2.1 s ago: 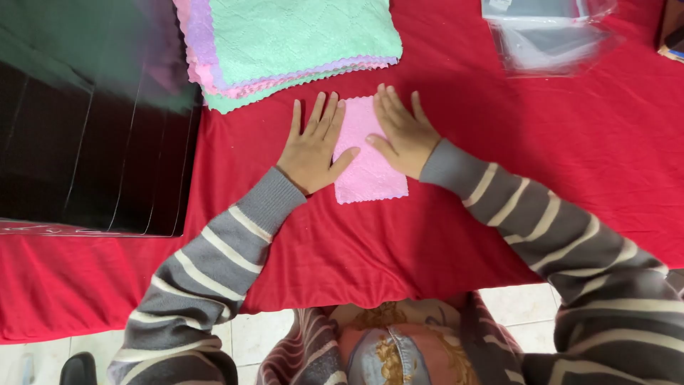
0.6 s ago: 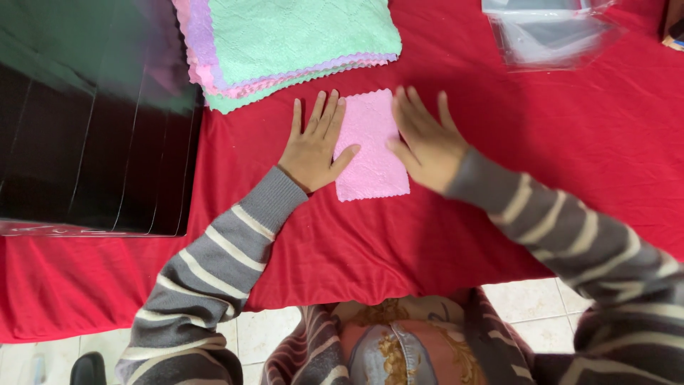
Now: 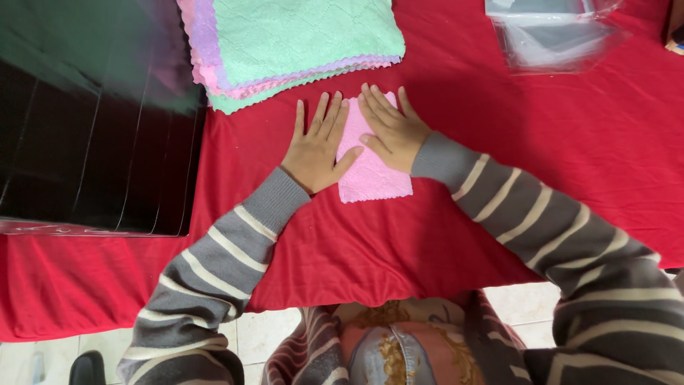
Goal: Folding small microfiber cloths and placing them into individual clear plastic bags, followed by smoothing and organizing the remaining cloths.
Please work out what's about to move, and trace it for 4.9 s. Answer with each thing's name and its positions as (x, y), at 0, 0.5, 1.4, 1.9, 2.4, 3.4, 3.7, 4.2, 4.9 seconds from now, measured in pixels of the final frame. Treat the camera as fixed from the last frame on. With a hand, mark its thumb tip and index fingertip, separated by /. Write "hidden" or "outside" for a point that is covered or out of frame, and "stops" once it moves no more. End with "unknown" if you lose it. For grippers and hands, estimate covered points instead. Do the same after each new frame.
left hand: (360, 150)/(348, 103) (363, 149)/(349, 102) (359, 199)/(361, 149) (355, 209)/(360, 169) (367, 163)/(364, 123) (373, 184)/(364, 134) (356, 186)/(357, 142) (356, 195)/(363, 186) (360, 197)/(363, 195)
right hand: (361, 139)/(358, 99) (380, 131)/(379, 94) (393, 185)/(390, 136) (413, 180)/(408, 127) (373, 165)/(366, 123) (386, 170)/(383, 127) (405, 160)/(403, 118) (404, 166)/(383, 141) (392, 200)/(372, 186)

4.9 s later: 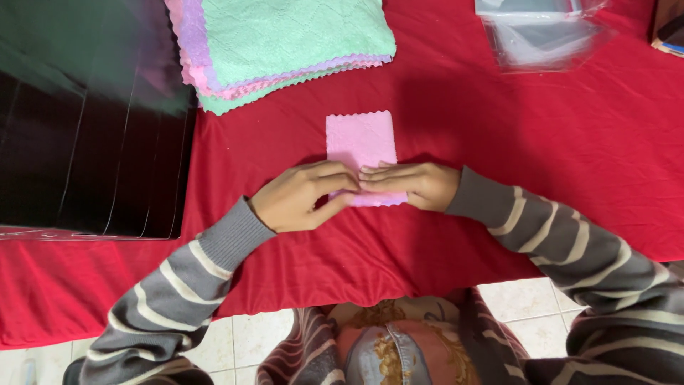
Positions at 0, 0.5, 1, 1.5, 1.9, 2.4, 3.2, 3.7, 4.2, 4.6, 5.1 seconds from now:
pink microfiber cloth: (363, 158) (363, 144) (359, 139) stops
left hand: (353, 197)/(355, 195) (347, 147)/(344, 139) (335, 119)/(339, 115) (333, 114)/(328, 117) (333, 114)/(327, 120) (332, 113)/(326, 119) (384, 161)/(366, 109) (380, 155)/(357, 104) (375, 151)/(348, 110) (362, 143)/(340, 108) (379, 157)/(346, 106)
right hand: (385, 199)/(365, 186) (377, 138)/(369, 137) (378, 118)/(379, 120) (376, 117)/(383, 120) (382, 102)/(388, 107) (337, 183)/(336, 120) (350, 178)/(339, 134) (352, 177)/(343, 123) (365, 168)/(369, 109) (359, 171)/(374, 108) (358, 171)/(348, 115)

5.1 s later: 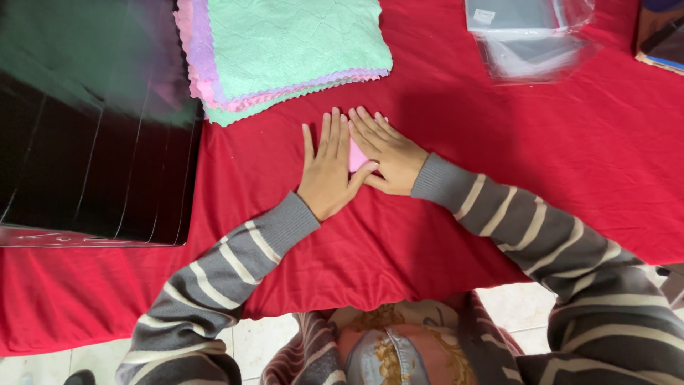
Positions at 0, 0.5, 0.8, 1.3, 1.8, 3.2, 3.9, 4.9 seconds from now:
pink microfiber cloth: (357, 149) (357, 149) (357, 149) (358, 148) (361, 147) (372, 149) stops
left hand: (377, 165)/(346, 117) (368, 157)/(337, 120) (358, 151)/(338, 120) (340, 149)/(329, 133) (349, 129)/(346, 130) (368, 168)/(342, 130) (366, 168)/(339, 128) (371, 164)/(335, 120)
right hand: (358, 180)/(348, 126) (360, 175)/(356, 117) (364, 177)/(366, 117) (381, 145)/(373, 103) (370, 155)/(356, 133) (356, 181)/(340, 138) (366, 178)/(362, 120) (365, 180)/(362, 121)

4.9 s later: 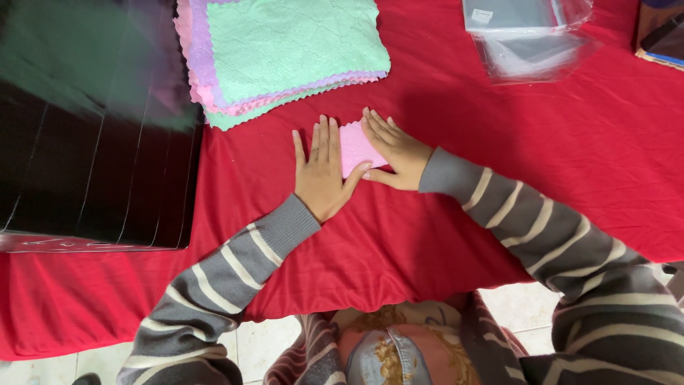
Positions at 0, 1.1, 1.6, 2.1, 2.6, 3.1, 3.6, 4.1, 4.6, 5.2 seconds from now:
pink microfiber cloth: (358, 148) (358, 148) (358, 148) (358, 148) (358, 148) (358, 148) (358, 148) (358, 148) (358, 148) (374, 167)
clear plastic bag: hidden (530, 57) (519, 50) (378, 124) (364, 143) (361, 143) (360, 137) (348, 128) (364, 139) (371, 142)
left hand: (370, 165)/(334, 122) (378, 176)/(357, 118) (369, 160)/(364, 120) (337, 128)/(371, 119) (357, 137)/(377, 133) (352, 131)/(366, 116) (340, 123)/(363, 111) (338, 123)/(359, 112) (353, 133)/(368, 123) (363, 142)/(379, 131)
right hand: (364, 181)/(361, 122) (539, 50)/(546, 50) (509, 38)/(512, 43) (363, 178)/(364, 177) (353, 202)/(361, 180) (386, 152)/(380, 143) (389, 145)/(385, 143) (386, 156)/(380, 133) (376, 120)/(370, 111) (366, 139)/(358, 130)

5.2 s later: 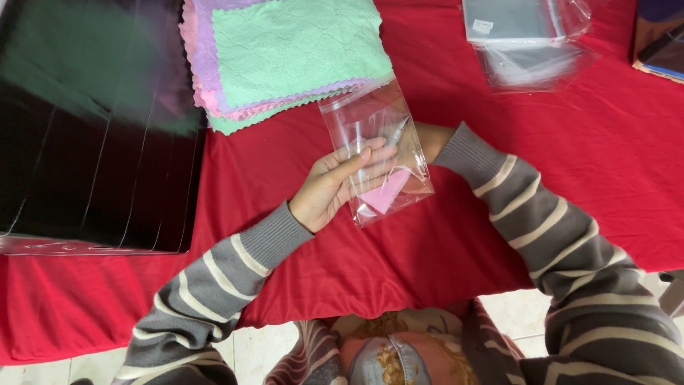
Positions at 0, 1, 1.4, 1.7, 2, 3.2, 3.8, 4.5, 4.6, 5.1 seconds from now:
pink microfiber cloth: (385, 180) (421, 56) (401, 81) (393, 98) (401, 102) (414, 113) (421, 126) (417, 141) (415, 139) (413, 133)
clear plastic bag: (376, 151) (388, 178) (389, 178) (388, 177) (388, 177) (380, 183) (380, 186) (376, 199) (375, 200) (366, 192)
left hand: (369, 152)/(384, 140) (381, 176)/(396, 169) (381, 175)/(399, 168) (380, 172)/(397, 165) (380, 171)/(399, 161) (364, 152)/(394, 143) (361, 151)/(385, 136) (384, 160)/(398, 145) (384, 164)/(395, 145) (369, 151)/(376, 132)
right hand: (369, 147)/(361, 137) (428, 61)/(448, 9) (410, 82)/(419, 26) (405, 97)/(406, 42) (414, 101)/(407, 44) (426, 111)/(407, 56) (427, 127)/(397, 79) (398, 143)/(391, 113) (396, 139)/(390, 111) (397, 129)/(395, 103)

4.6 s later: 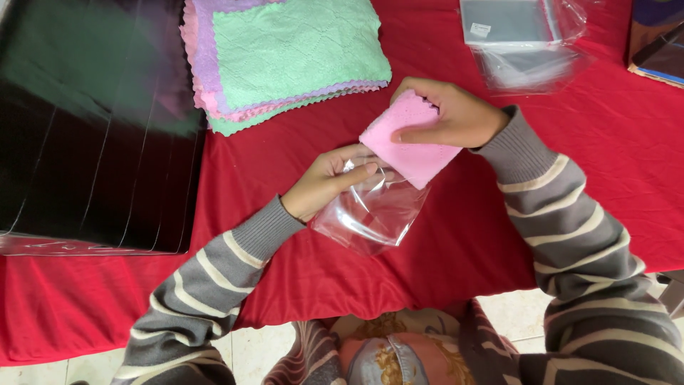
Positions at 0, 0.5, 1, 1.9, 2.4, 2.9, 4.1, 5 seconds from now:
pink microfiber cloth: (411, 139) (410, 133) (411, 150) (402, 164) (394, 159) (391, 144) (385, 155) (383, 155)
clear plastic bag: (373, 200) (364, 192) (363, 198) (362, 206) (350, 199) (350, 199) (349, 206) (357, 206)
left hand: (382, 164)/(393, 146) (367, 152)/(374, 133) (372, 155)/(387, 140) (380, 174)/(392, 146) (376, 168)/(384, 141) (365, 162)/(371, 134) (370, 182)/(380, 163) (372, 179)/(382, 158)
right hand: (394, 140)/(388, 112) (395, 130)/(393, 104) (391, 149)/(378, 125) (376, 165)/(372, 148) (381, 165)/(377, 153) (382, 145)/(377, 100) (377, 154)/(361, 109) (386, 152)/(373, 111)

